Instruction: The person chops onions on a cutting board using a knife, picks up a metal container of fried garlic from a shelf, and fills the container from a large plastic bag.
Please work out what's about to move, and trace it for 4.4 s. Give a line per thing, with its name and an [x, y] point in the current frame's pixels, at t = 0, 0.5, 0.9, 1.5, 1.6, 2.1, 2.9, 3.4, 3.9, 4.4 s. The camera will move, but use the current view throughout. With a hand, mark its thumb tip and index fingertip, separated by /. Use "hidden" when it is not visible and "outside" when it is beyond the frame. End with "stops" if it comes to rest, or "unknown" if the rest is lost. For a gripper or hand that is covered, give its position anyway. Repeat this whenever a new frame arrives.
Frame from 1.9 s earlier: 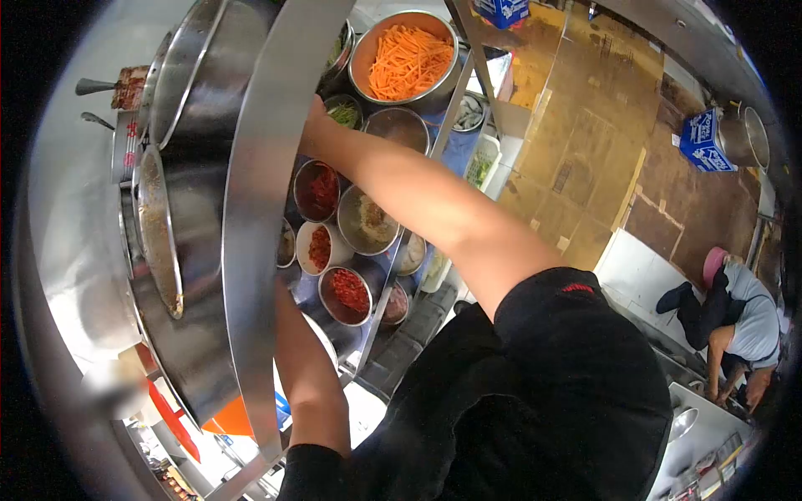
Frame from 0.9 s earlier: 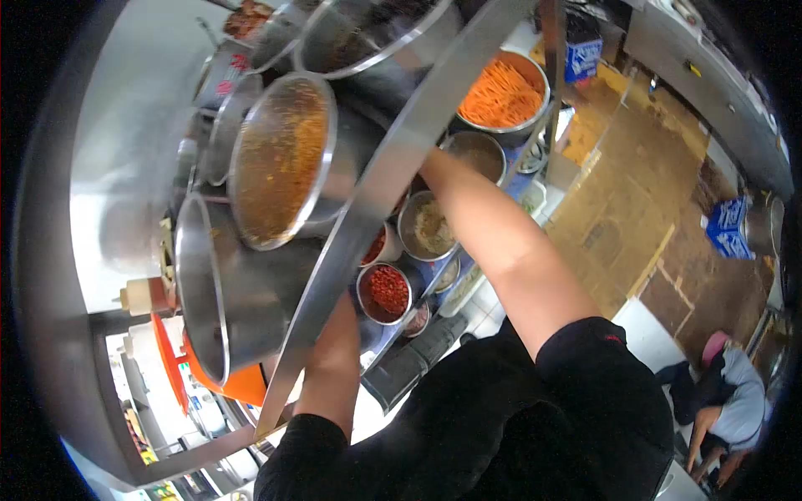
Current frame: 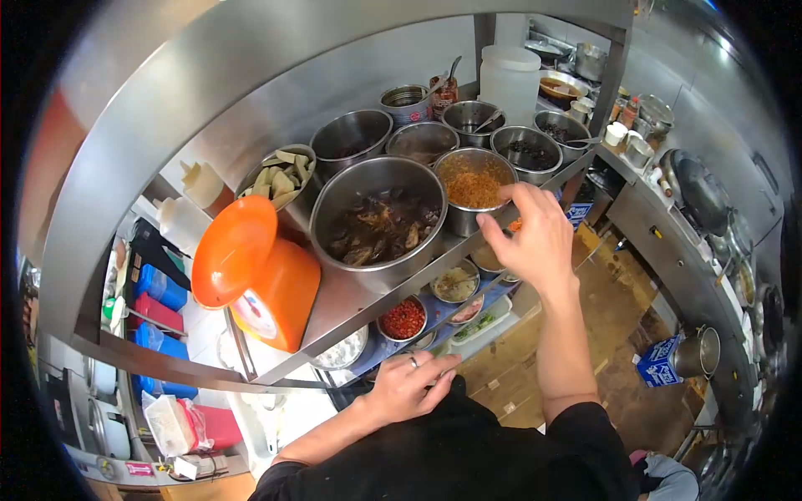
translucent plastic jar: hidden hidden [135, 47] [135, 47] [135, 47] [135, 47] [135, 47] [146, 41] hidden [553, 317]
round yellow jar lid: hidden hidden hidden hidden hidden hidden hidden hidden [280, 8] [553, 294]
left hand: [450, 370]/[454, 356] [369, 295]/[352, 264] [342, 303]/[330, 290] [326, 352]/[302, 334] [279, 376]/[248, 369] unknown
right hand: [485, 216]/[506, 189] [474, 225]/[493, 205] [355, 151]/[345, 123] unknown

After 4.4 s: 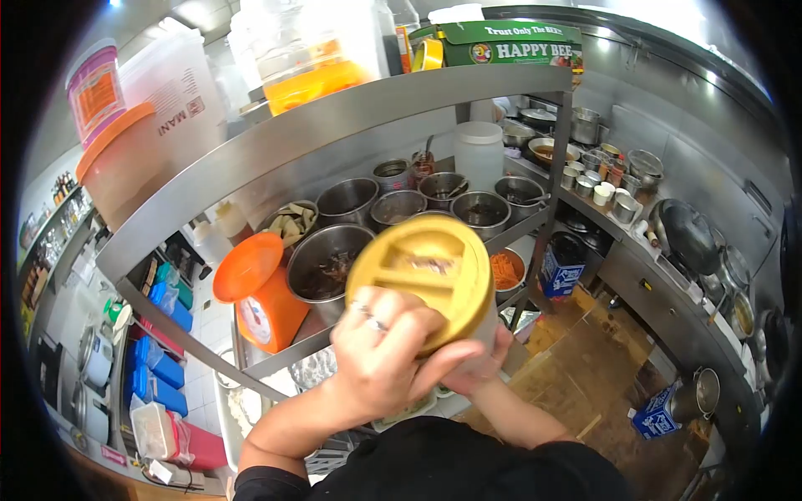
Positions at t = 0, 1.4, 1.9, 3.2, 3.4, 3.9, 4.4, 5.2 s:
translucent plastic jar: [470, 328] [557, 313] [513, 242] [427, 172] stops
round yellow jar lid: [420, 281] [523, 281] [471, 201] [353, 167] stops
left hand: [461, 333]/[432, 325] [523, 273]/[509, 275] [470, 189]/[460, 194] [359, 128]/[352, 157] [358, 133]/[351, 161] [352, 137]/[350, 162] [351, 142]/[349, 163] [347, 142]/[346, 164]
right hand: [512, 322]/[449, 282] [588, 310]/[552, 282] [563, 233]/[520, 214] [434, 169]/[461, 133] [429, 168]/[452, 130] [422, 161]/[445, 124] [429, 156]/[449, 122] [433, 157]/[452, 126]

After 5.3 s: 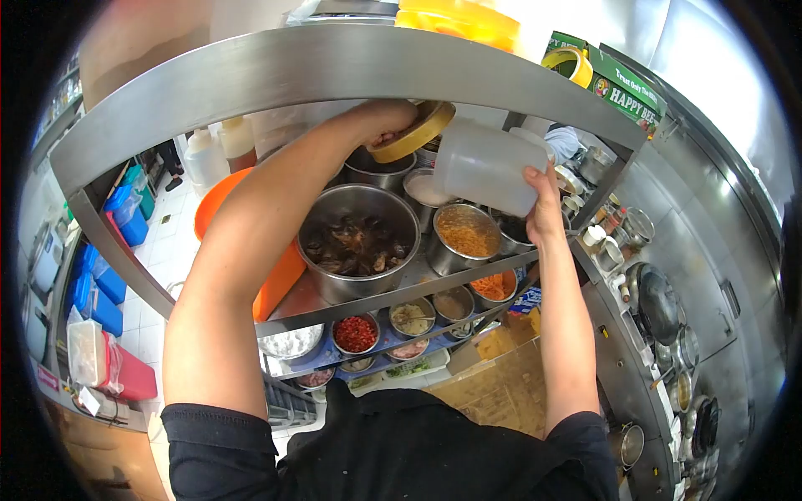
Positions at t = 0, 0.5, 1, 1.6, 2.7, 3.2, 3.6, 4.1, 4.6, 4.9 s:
metal container of fried garlic: [465, 238] [465, 238] [465, 238] [465, 238] [465, 238] [465, 238] [465, 238] [466, 239] [523, 348] [390, 464]
translucent plastic jar: [491, 167] [589, 230] [551, 306] [531, 323] hidden hidden hidden outside hidden hidden
round yellow jar lid: [414, 132] [478, 156] [542, 264] [507, 299] [466, 408] [484, 321] [499, 130] outside hidden hidden
left hand: [427, 103]/[417, 127] [487, 140]/[470, 157] [564, 239]/[540, 247] [525, 267]/[500, 274] [451, 421]/[475, 398] unknown
right hand: [532, 164]/[531, 145] [619, 273]/[589, 230] [584, 344]/[580, 292] [575, 359]/[572, 290] [519, 335]/[468, 310] unknown

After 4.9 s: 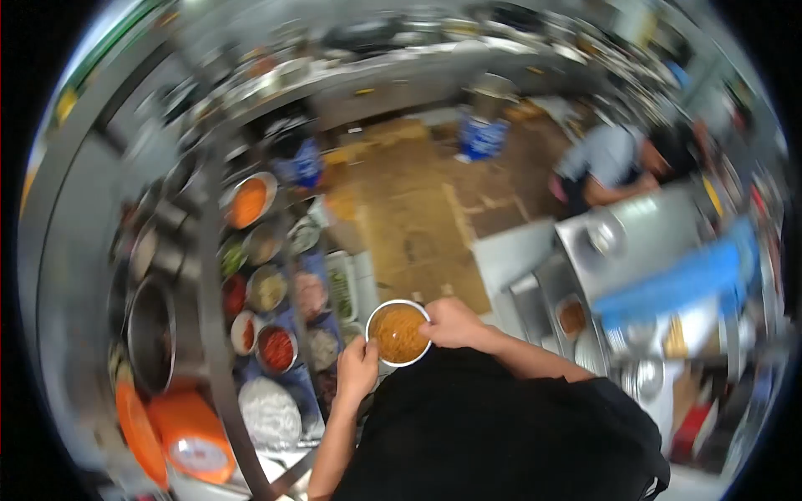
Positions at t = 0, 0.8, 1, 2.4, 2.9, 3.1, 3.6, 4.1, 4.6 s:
metal container of fried garlic: [400, 333] [655, 425] [672, 422] [686, 360] [682, 359] [687, 354] [684, 371] [687, 379] [660, 430]
yellow cleaning cloth: hidden [691, 349] [690, 347] [704, 342] [706, 342] [704, 345] [705, 346] [712, 342] [673, 392]
left hand: [378, 336]/[373, 347] [651, 413]/[640, 416] [668, 415]/[659, 418] [680, 358]/[675, 357] [679, 358]/[675, 355] [685, 358]/[679, 356] [685, 364]/[678, 365] [684, 383]/[679, 382] [653, 443]/[651, 439]
right hand: [421, 324]/[430, 321] [696, 347]/[700, 334] [677, 349]/[684, 337] [693, 345]/[692, 342] [695, 344]/[693, 343] [693, 346]/[690, 346] [702, 335]/[695, 335] [710, 334]/[705, 328] [662, 395]/[659, 392]

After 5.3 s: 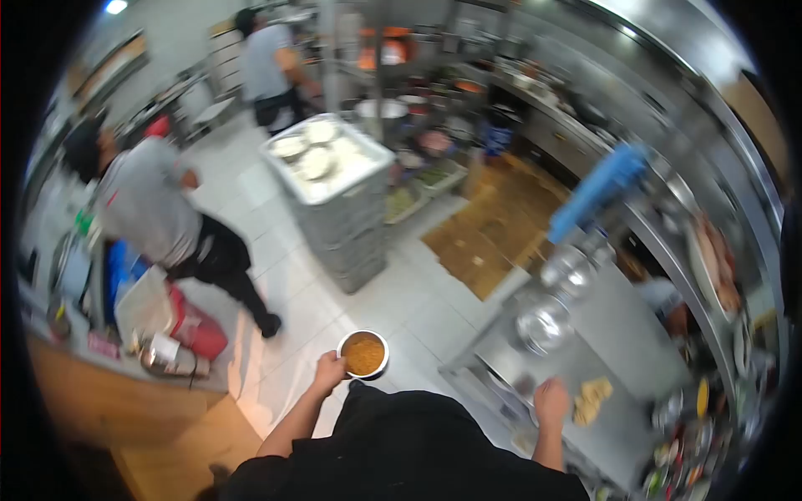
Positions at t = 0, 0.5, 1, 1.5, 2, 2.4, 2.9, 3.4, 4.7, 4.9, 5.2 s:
metal container of fried garlic: [363, 354] [237, 288] [176, 230] [157, 207] [163, 172] [134, 165] [132, 167] [138, 151] [158, 152] [155, 146] [154, 144]
left hand: [343, 356]/[346, 359] [223, 294]/[229, 301] [166, 240]/[170, 247] [142, 220]/[144, 221] [137, 179]/[138, 184] [130, 171]/[130, 176] [129, 171]/[130, 171] [134, 154]/[135, 155] [156, 153]/[156, 155] [152, 147]/[152, 149] [151, 145]/[151, 147]
right hand: [540, 385]/[547, 380] [380, 329]/[390, 330] [183, 203]/[191, 209] [161, 197]/[164, 199] [168, 166]/[169, 168] [137, 157]/[141, 158] [150, 167]/[154, 169] [146, 158]/[148, 159] [167, 140]/[167, 140] stops

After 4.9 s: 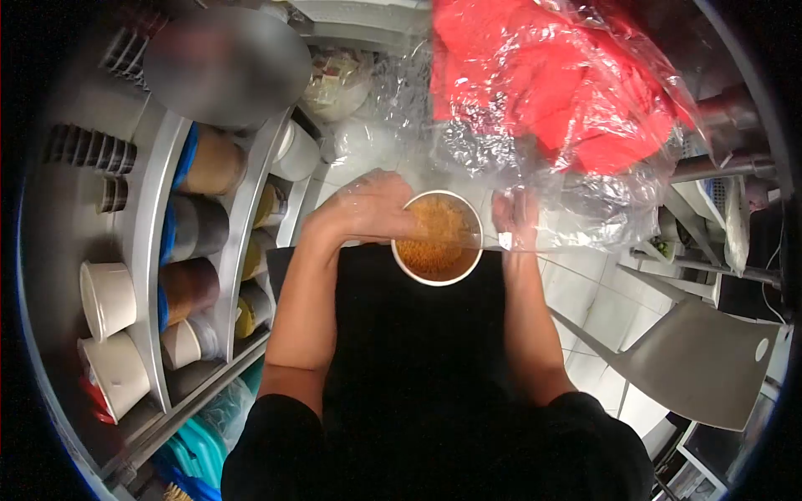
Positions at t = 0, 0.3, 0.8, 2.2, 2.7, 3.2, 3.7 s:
metal container of fried garlic: [436, 238] [443, 247] [430, 243] [403, 259] [416, 251] [431, 238] [450, 199]
clear rectangular tub lid: hidden hidden [438, 198] [387, 194] stops
plastic tub of fried garlic: hidden hidden hidden [471, 153] [478, 157] [474, 170] [474, 156]
left hand: [407, 220]/[396, 207] [404, 221]/[394, 215] [402, 225]/[388, 229] [381, 246]/[382, 244] [391, 233]/[397, 227] [413, 224]/[402, 220] [432, 189]/[419, 191]
right hand: [521, 183]/[518, 177] [504, 247]/[501, 236] [479, 211]/[483, 217] [466, 96]/[454, 87] [461, 83]/[456, 78] [483, 140]/[486, 127] [482, 127]/[486, 115]

